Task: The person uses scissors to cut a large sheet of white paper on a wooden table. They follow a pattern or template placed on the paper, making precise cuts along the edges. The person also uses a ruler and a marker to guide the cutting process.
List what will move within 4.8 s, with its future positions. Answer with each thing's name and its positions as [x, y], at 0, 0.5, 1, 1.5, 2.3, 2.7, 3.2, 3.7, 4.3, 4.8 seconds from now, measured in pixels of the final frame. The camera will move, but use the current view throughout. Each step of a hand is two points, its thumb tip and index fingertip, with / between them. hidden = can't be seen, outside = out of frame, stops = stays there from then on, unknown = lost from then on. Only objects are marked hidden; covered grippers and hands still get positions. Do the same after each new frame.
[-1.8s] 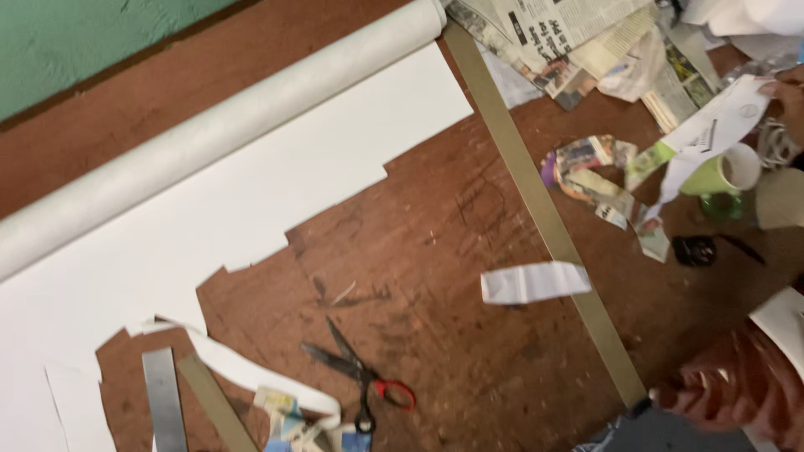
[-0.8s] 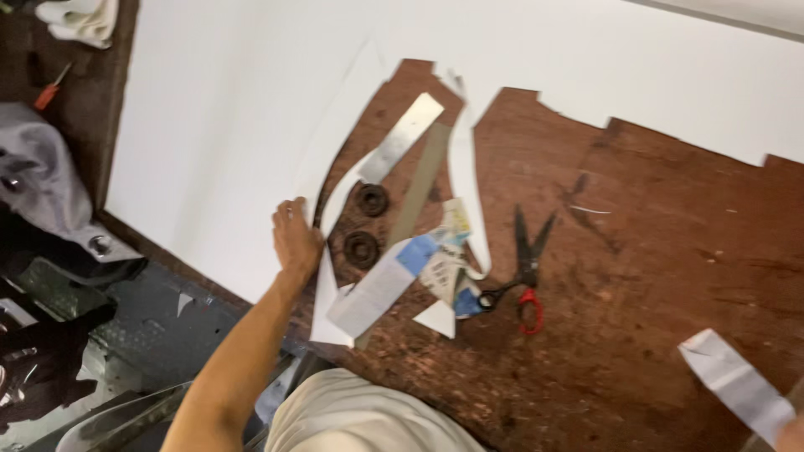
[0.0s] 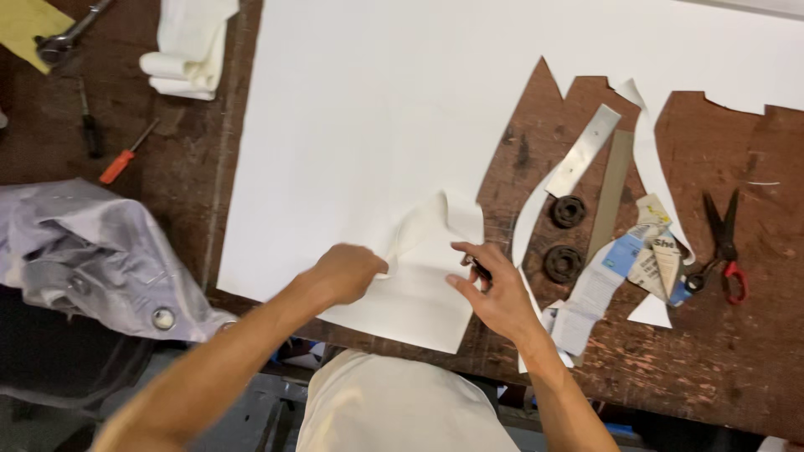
curved off-white template strip: [427, 223] [378, 185] [379, 197] [387, 182] [384, 185] [385, 202] [383, 199] stops
short black pencil: [481, 269] [408, 233] [403, 240] [419, 269] [411, 290] [411, 296] [411, 300] [410, 299] [408, 305] [409, 307]
left hand: [369, 270]/[382, 265] [374, 85]/[398, 51] [382, 120]/[407, 105] [382, 86]/[431, 62] [392, 186]/[412, 148] [392, 199]/[416, 168] [387, 210]/[408, 174] [387, 210]/[408, 171] [385, 212]/[401, 165] [385, 210]/[401, 162]
right hand: [454, 280]/[456, 248] [381, 234]/[395, 224] [379, 236]/[389, 236] [398, 264]/[407, 265] [393, 282]/[399, 284] [393, 287]/[397, 291] [393, 290]/[401, 301] stops

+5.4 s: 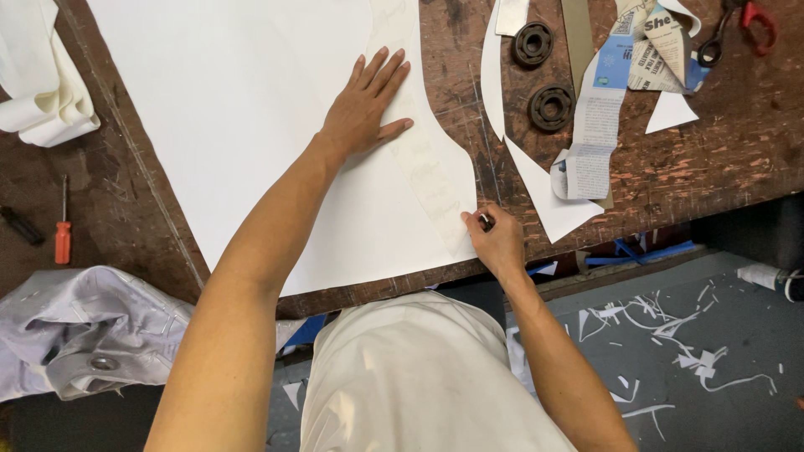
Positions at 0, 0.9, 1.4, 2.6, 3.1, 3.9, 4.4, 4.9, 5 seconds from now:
curved off-white template strip: [402, 113] [412, 120] [410, 115] [407, 64] stops
small dark ring bearing: [533, 44] [539, 41] [540, 39] [444, 201] stops
flat shiny metal plate: [513, 16] [513, 16] [513, 16] outside outside [398, 75] [389, 78] [392, 64] [394, 61]
short black pencil: [485, 221] hidden hidden [568, 2] [514, 42] [434, 100] [420, 115] hidden hidden
left hand: [413, 125]/[406, 64] [433, 201]/[416, 156] [443, 222]/[413, 152] [443, 206]/[422, 158] stops
right hand: [464, 216]/[474, 223] [531, 73]/[558, 36] [516, 63]/[546, 19] [531, 5]/[560, 9] outside [410, 99]/[418, 104] [391, 122]/[407, 89] [386, 115]/[404, 71] [387, 112]/[407, 68]

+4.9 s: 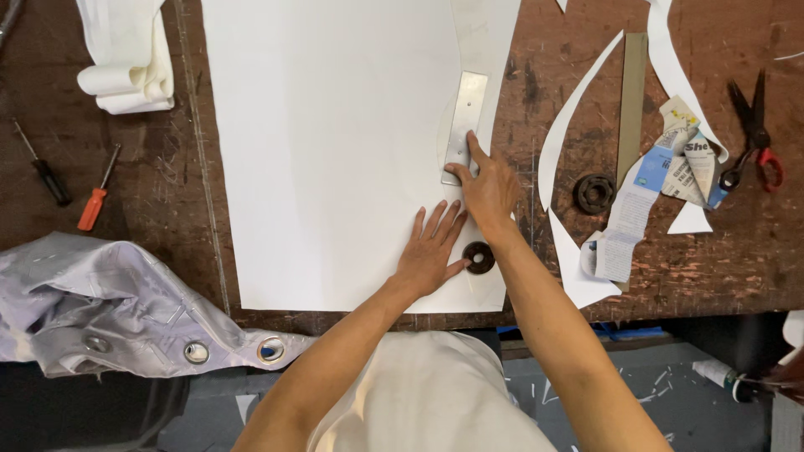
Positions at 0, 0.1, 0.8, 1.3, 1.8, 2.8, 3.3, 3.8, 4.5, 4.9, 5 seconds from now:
scissors with red and black handles: [758, 138] [758, 138] [758, 138] [758, 138] [758, 138] [755, 141] [749, 204] [742, 288] [431, 378] stops
large dark ring bearing: [594, 193] [594, 193] [591, 193] [587, 180] outside [468, 7] hidden hidden hidden hidden hidden
flat shiny metal plate: [464, 128] [464, 125] [440, 170] stops
left hand: [469, 265]/[462, 213] [470, 264]/[462, 213] [475, 240]/[465, 203] [447, 73]/[481, 44] outside [474, 245]/[481, 218] [471, 289]/[489, 263] [469, 304]/[488, 283] [463, 317]/[483, 287] stops
right hand: [444, 169]/[469, 135] [445, 166]/[472, 133] [569, 192]/[606, 172] [566, 182]/[611, 153] [456, 23]/outside [739, 169]/[762, 156] unknown

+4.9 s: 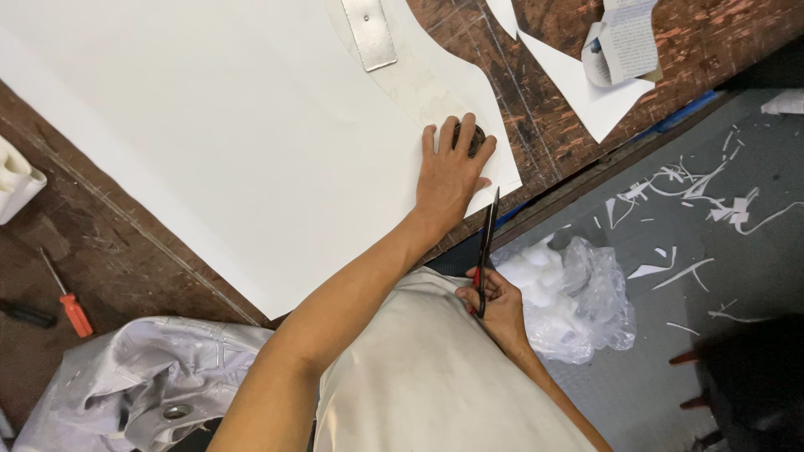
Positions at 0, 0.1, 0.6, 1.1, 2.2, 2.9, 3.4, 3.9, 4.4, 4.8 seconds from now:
scissors with red and black handles: [484, 257] [485, 257] [486, 252] [487, 239] [497, 217] [505, 208] [556, 179] [571, 164] [567, 158] [565, 156]
left hand: [487, 185]/[491, 141] [487, 185]/[491, 141] [487, 186]/[491, 141] [484, 179]/[490, 145] [464, 167]/[489, 140] [486, 171]/[496, 131] [499, 162]/[485, 110] [511, 157]/[495, 114] [517, 166]/[498, 112] [517, 166]/[499, 113]
right hand: [458, 291]/[467, 277] [460, 290]/[468, 276] [461, 288]/[470, 278] [459, 277]/[470, 266] [467, 256]/[479, 248] [481, 254]/[490, 243] [566, 233]/[561, 213] [588, 220]/[590, 195] [579, 215]/[583, 191] [575, 213]/[580, 189]

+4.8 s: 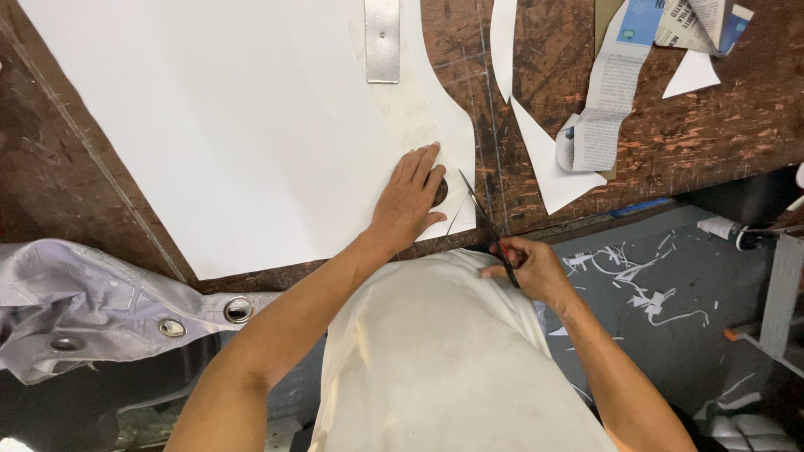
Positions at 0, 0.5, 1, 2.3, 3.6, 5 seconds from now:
scissors with red and black handles: [486, 223] [481, 214] [476, 204] [460, 174] [449, 149] [435, 128]
left hand: [444, 219]/[440, 168] [449, 207]/[440, 161] [419, 153]/[421, 117] [415, 149]/[410, 100] [412, 144]/[404, 87] [389, 93]/[395, 12]
right hand: [482, 275]/[493, 255] [473, 265]/[485, 245] [465, 253]/[479, 235] [444, 222]/[460, 208] [428, 196]/[449, 184] [412, 174]/[435, 166]

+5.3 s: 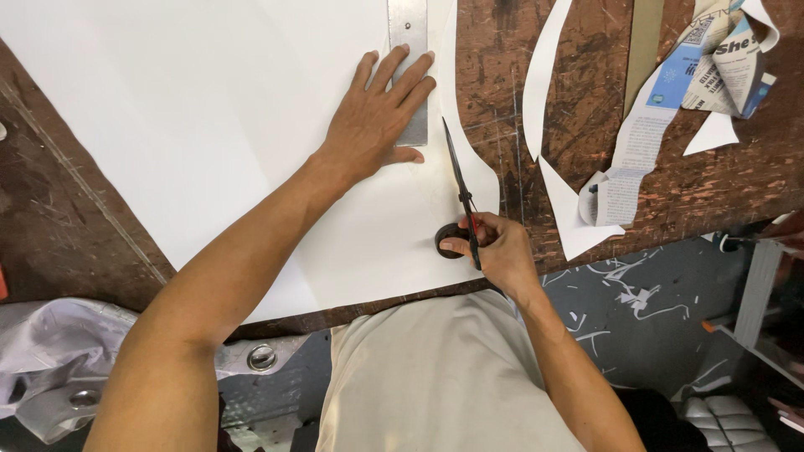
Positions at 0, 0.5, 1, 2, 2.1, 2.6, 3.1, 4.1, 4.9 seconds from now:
scissors with red and black handles: [465, 196] [458, 186] [449, 177] [433, 147] [433, 149] [424, 138] [423, 126] [416, 102] [414, 86]
left hand: [418, 165]/[431, 81] [417, 167]/[430, 69] [425, 142]/[425, 67] [398, 25]/[433, 8] [399, 25]/[432, 8] [394, 26]/[434, 1] [393, 22]/outside [394, 24]/outside [394, 24]/outside
right hand: [442, 245]/[462, 231] [435, 235]/[453, 221] [424, 225]/[441, 213] [404, 195]/[419, 190] [403, 192]/[417, 188] [393, 180]/[408, 179] [388, 168]/[402, 169] [379, 140]/[391, 144] [375, 120]/[387, 129]

